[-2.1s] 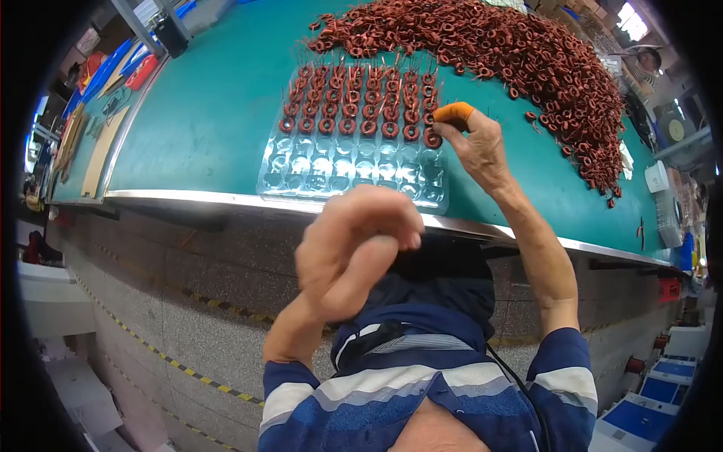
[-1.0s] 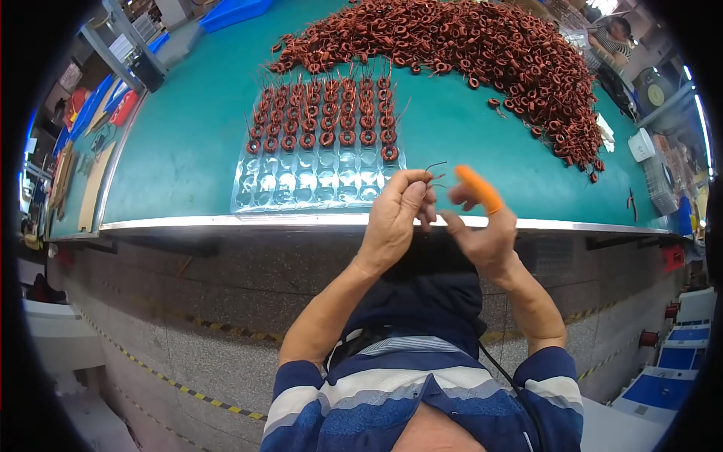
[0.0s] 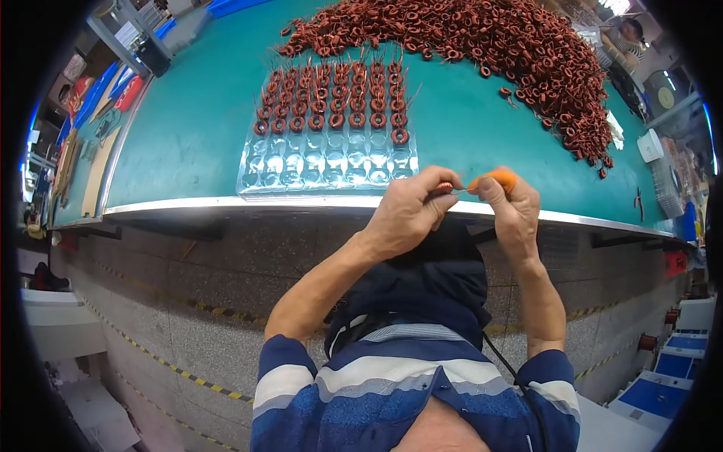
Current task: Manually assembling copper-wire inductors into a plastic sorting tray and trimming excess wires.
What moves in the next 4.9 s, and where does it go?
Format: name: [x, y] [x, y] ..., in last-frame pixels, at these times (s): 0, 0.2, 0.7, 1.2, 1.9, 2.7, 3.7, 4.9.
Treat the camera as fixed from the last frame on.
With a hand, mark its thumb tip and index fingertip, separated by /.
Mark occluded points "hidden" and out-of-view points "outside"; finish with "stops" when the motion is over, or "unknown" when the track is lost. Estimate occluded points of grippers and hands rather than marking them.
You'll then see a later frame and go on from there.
copper-wound ring inductor: [443, 189] [433, 192] [424, 188] [421, 186] [422, 205] [415, 194] [441, 208] [431, 209]
left hand: [447, 194]/[450, 182] [445, 195]/[447, 191] [437, 186]/[437, 186] [434, 194]/[436, 179] [420, 197]/[435, 202] [425, 195]/[431, 187] [445, 211]/[452, 194] [434, 209]/[433, 210]
right hand: [478, 182]/[475, 185] [473, 180]/[460, 187] [465, 167]/[450, 181] [448, 185]/[439, 187] [461, 194]/[461, 177] [490, 188]/[484, 184] [471, 204]/[464, 208] [445, 205]/[447, 198]

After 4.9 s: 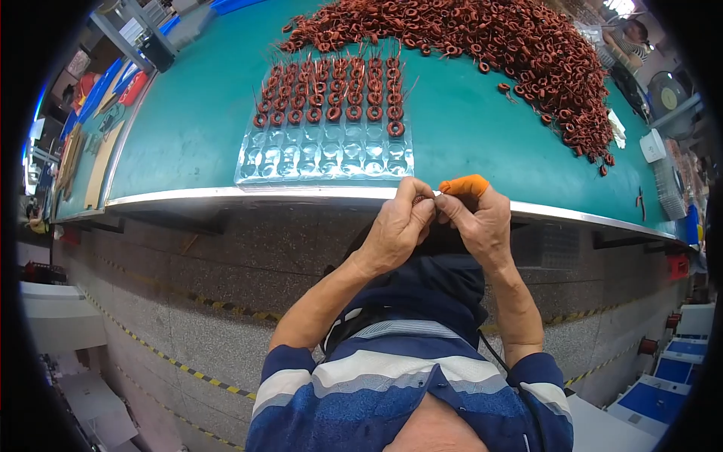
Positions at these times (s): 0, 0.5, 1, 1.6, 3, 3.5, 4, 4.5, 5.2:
copper-wound ring inductor: [427, 200] [384, 125] [375, 129] stops
copper-wound ring inductor: [504, 88] [504, 88] [500, 90] [497, 92] [468, 184] [436, 172] [447, 185] [436, 173] [421, 181]
left hand: [430, 200]/[430, 202] [383, 191]/[372, 168] [383, 215]/[383, 199] [413, 222]/[417, 214] [479, 199]/[484, 176] [447, 184]/[447, 163] [458, 197]/[461, 171] [446, 185]/[448, 164] [436, 192]/[437, 170]
right hand: [442, 196]/[444, 190] [399, 115]/[395, 106] [502, 85]/[506, 66] [498, 97]/[505, 87] [501, 188]/[504, 195] [510, 175]/[492, 161] [486, 176]/[481, 178] [452, 183]/[446, 183] [458, 185]/[464, 189]

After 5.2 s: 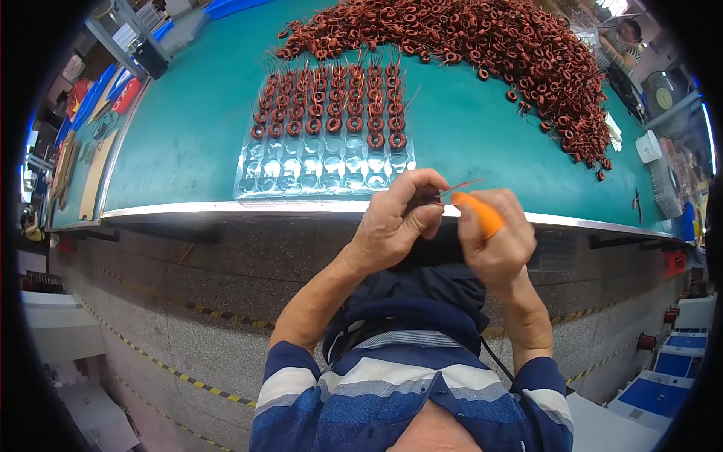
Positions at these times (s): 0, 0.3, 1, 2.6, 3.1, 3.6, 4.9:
copper-wound ring inductor: [427, 197] [435, 204] [443, 215] [439, 207] [434, 216] [423, 216] [353, 139]
left hand: [441, 206]/[441, 183] [447, 220]/[446, 192] [444, 210]/[450, 215] [440, 209]/[448, 195] [434, 214]/[441, 218] [425, 217]/[428, 211] [423, 251]/[430, 241]
right hand: [463, 199]/[469, 203] [472, 192]/[460, 200] [460, 217]/[454, 216] [454, 202]/[448, 189] [464, 201]/[449, 198] [442, 202]/[442, 188] [512, 117]/[513, 106]

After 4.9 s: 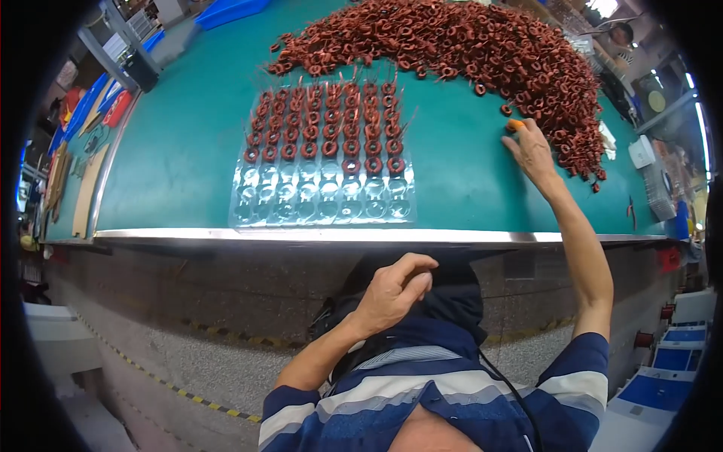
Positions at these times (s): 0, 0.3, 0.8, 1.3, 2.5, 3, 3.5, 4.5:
copper-wound ring inductor: [511, 127] [507, 133] [507, 152] [455, 247] [449, 258] [428, 260] [418, 254] [418, 264]
left hand: [421, 279]/[427, 268] [417, 282]/[422, 272] [417, 265]/[417, 246] [442, 250]/[445, 245] [445, 257]/[446, 233] [434, 257]/[438, 236] [426, 256]/[429, 229] [428, 266]/[426, 246]
right hand: [507, 135]/[508, 123] [514, 146]/[512, 138] [510, 165]/[508, 151] [463, 252]/[447, 226] [462, 249]/[466, 241] [465, 237]/[458, 243] [448, 260]/[442, 243] [478, 246]/[479, 217]

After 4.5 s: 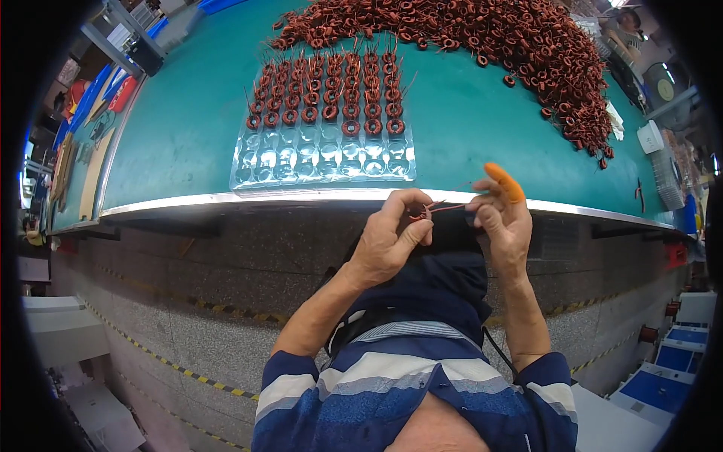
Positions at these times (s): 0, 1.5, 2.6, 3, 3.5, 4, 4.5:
copper-wound ring inductor: [417, 212] [428, 220] [436, 214] [439, 212] [466, 165] [484, 131] [488, 121]
left hand: [430, 224]/[429, 204] [437, 222]/[438, 213] [428, 233]/[442, 218] [437, 220]/[442, 201] [431, 208]/[433, 202] [354, 138]/[343, 121] [356, 128]/[356, 119]
right hand: [481, 204]/[483, 177] [487, 207]/[481, 199] [457, 212]/[450, 220] [460, 204]/[453, 208] [441, 195]/[439, 182] [493, 116]/[497, 116] [515, 126]/[528, 109]

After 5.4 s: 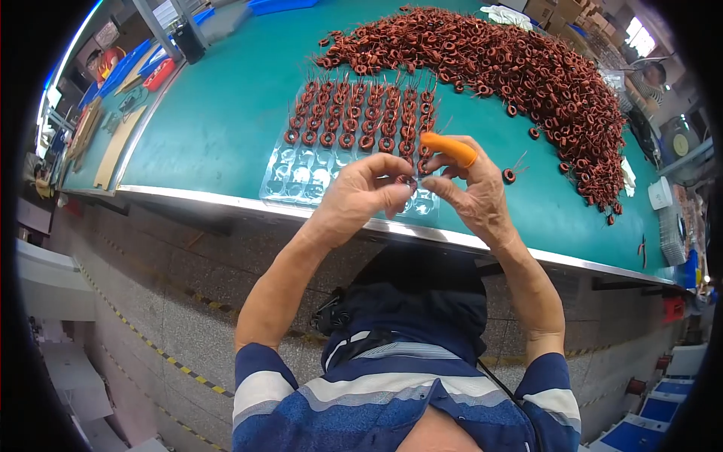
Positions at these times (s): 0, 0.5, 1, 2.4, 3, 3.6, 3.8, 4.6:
copper-wound ring inductor: [404, 182] [409, 203] [389, 145] [461, 131] stops
copper-wound ring inductor: [509, 175] [509, 175] [509, 175] [523, 171] [536, 172] [511, 209] [511, 211] [507, 198]
left hand: [408, 184]/[409, 173] [414, 213]/[419, 194] [380, 209]/[380, 189] [385, 224]/[396, 203] [393, 209]/[404, 191] [487, 201]/[487, 205] [491, 212]/[489, 213] [485, 203]/[483, 198]
right hand: [424, 185]/[433, 141] [421, 185]/[424, 167] [405, 137]/[406, 132] [504, 189]/[509, 181] [513, 191]/[517, 178] [523, 233]/[534, 195] [620, 220]/[610, 182] [599, 211]/[612, 181]

